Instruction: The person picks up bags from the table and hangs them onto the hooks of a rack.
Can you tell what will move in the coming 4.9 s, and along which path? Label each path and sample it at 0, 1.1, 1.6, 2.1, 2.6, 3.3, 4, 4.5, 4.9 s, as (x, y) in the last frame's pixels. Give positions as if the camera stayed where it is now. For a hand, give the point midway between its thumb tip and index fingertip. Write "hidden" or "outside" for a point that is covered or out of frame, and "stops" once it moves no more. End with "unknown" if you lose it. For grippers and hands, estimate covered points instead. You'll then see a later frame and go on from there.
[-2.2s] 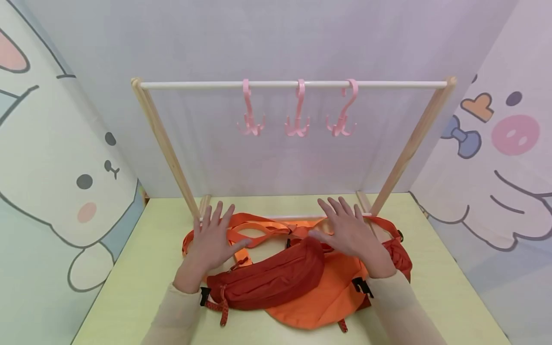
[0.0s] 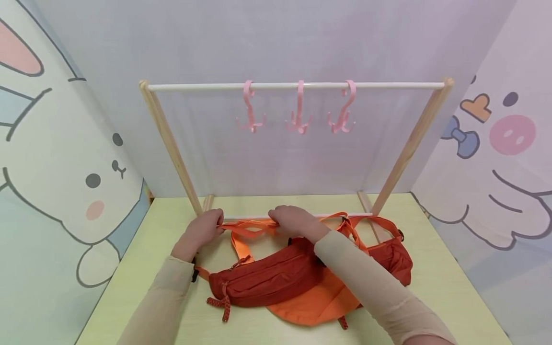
dark red waist bag with orange strap: (268, 277) (269, 277) (270, 273) (275, 267) (275, 241) (266, 215) (265, 209) (266, 211) (267, 214)
left hand: (218, 230) (217, 204) (228, 198) (234, 193) (227, 172) (217, 124) (219, 111) (223, 115) (226, 121)
right hand: (277, 230) (284, 222) (286, 219) (290, 206) (295, 189) (289, 146) (284, 136) (283, 140) (283, 143)

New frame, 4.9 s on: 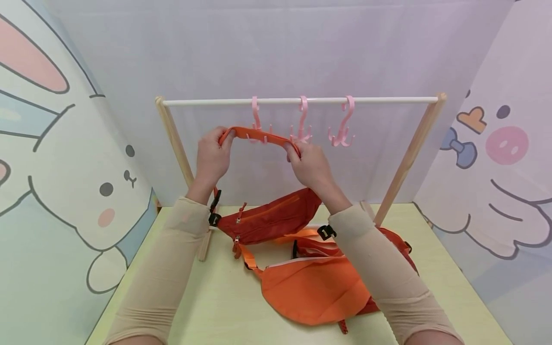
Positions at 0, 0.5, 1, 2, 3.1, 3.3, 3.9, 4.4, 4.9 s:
left hand: (233, 132) (236, 141) (237, 146) (244, 137) (232, 162) (231, 165) (232, 170) (231, 173) (221, 176)
right hand: (286, 152) (283, 157) (278, 160) (271, 148) (272, 162) (273, 165) (280, 166) (290, 171) (305, 186)

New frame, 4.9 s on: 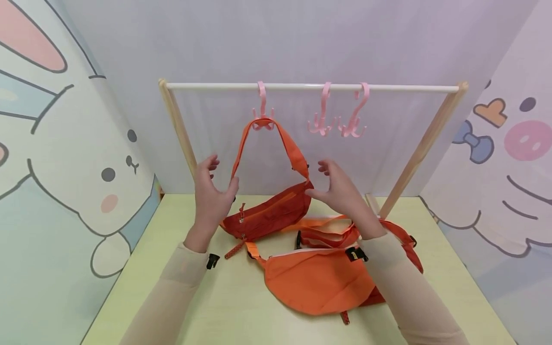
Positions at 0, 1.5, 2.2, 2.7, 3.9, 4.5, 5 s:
left hand: (226, 166) (283, 233) (278, 239) (277, 247) (274, 241) (275, 245) (277, 249)
right hand: (313, 178) (314, 232) (318, 238) (315, 237) (334, 245) (352, 228) (350, 202)

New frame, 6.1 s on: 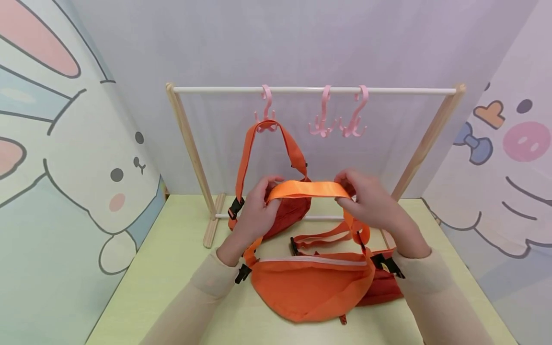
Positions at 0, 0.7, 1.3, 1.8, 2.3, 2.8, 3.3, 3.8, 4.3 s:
bright orange waist bag: (312, 287) (315, 272) (312, 240) (311, 225) (311, 226) (310, 226) (306, 225) (304, 225) (302, 222)
left hand: (283, 188) (291, 172) (296, 131) (299, 112) (300, 117) (297, 130) (295, 140) (294, 157) (285, 169)
right hand: (337, 194) (334, 172) (340, 130) (339, 118) (338, 125) (334, 131) (329, 133) (325, 141) (324, 151)

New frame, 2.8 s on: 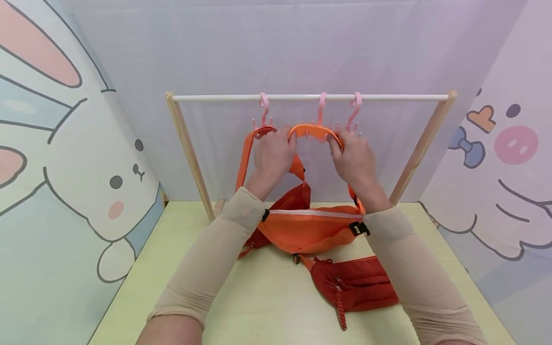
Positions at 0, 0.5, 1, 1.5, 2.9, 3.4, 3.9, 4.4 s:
bright orange waist bag: (307, 230) (303, 229) (301, 228) (300, 226) (298, 221) stops
left hand: (295, 135) (293, 146) (292, 162) (283, 174) (272, 182) (285, 200) (307, 225) (317, 239)
right hand: (330, 136) (326, 138) (322, 146) (321, 156) (339, 174) (349, 189) (355, 204) (356, 220)

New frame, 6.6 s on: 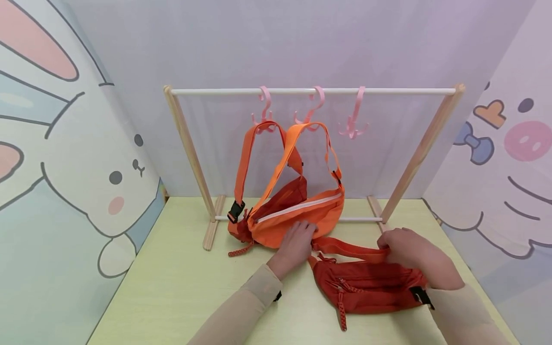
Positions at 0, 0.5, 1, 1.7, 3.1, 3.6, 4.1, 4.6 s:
dark red waist bag with braided zipper pull: (368, 287) (369, 286) (371, 285) (366, 279) (343, 266) (337, 248) (344, 233) (348, 211)
left hand: (315, 239) (314, 240) (320, 239) (353, 249) (320, 205) (322, 197) (326, 177) (331, 153)
right hand: (390, 261) (402, 253) (399, 243) (384, 227) (370, 205) (378, 185) (387, 149) (391, 119)

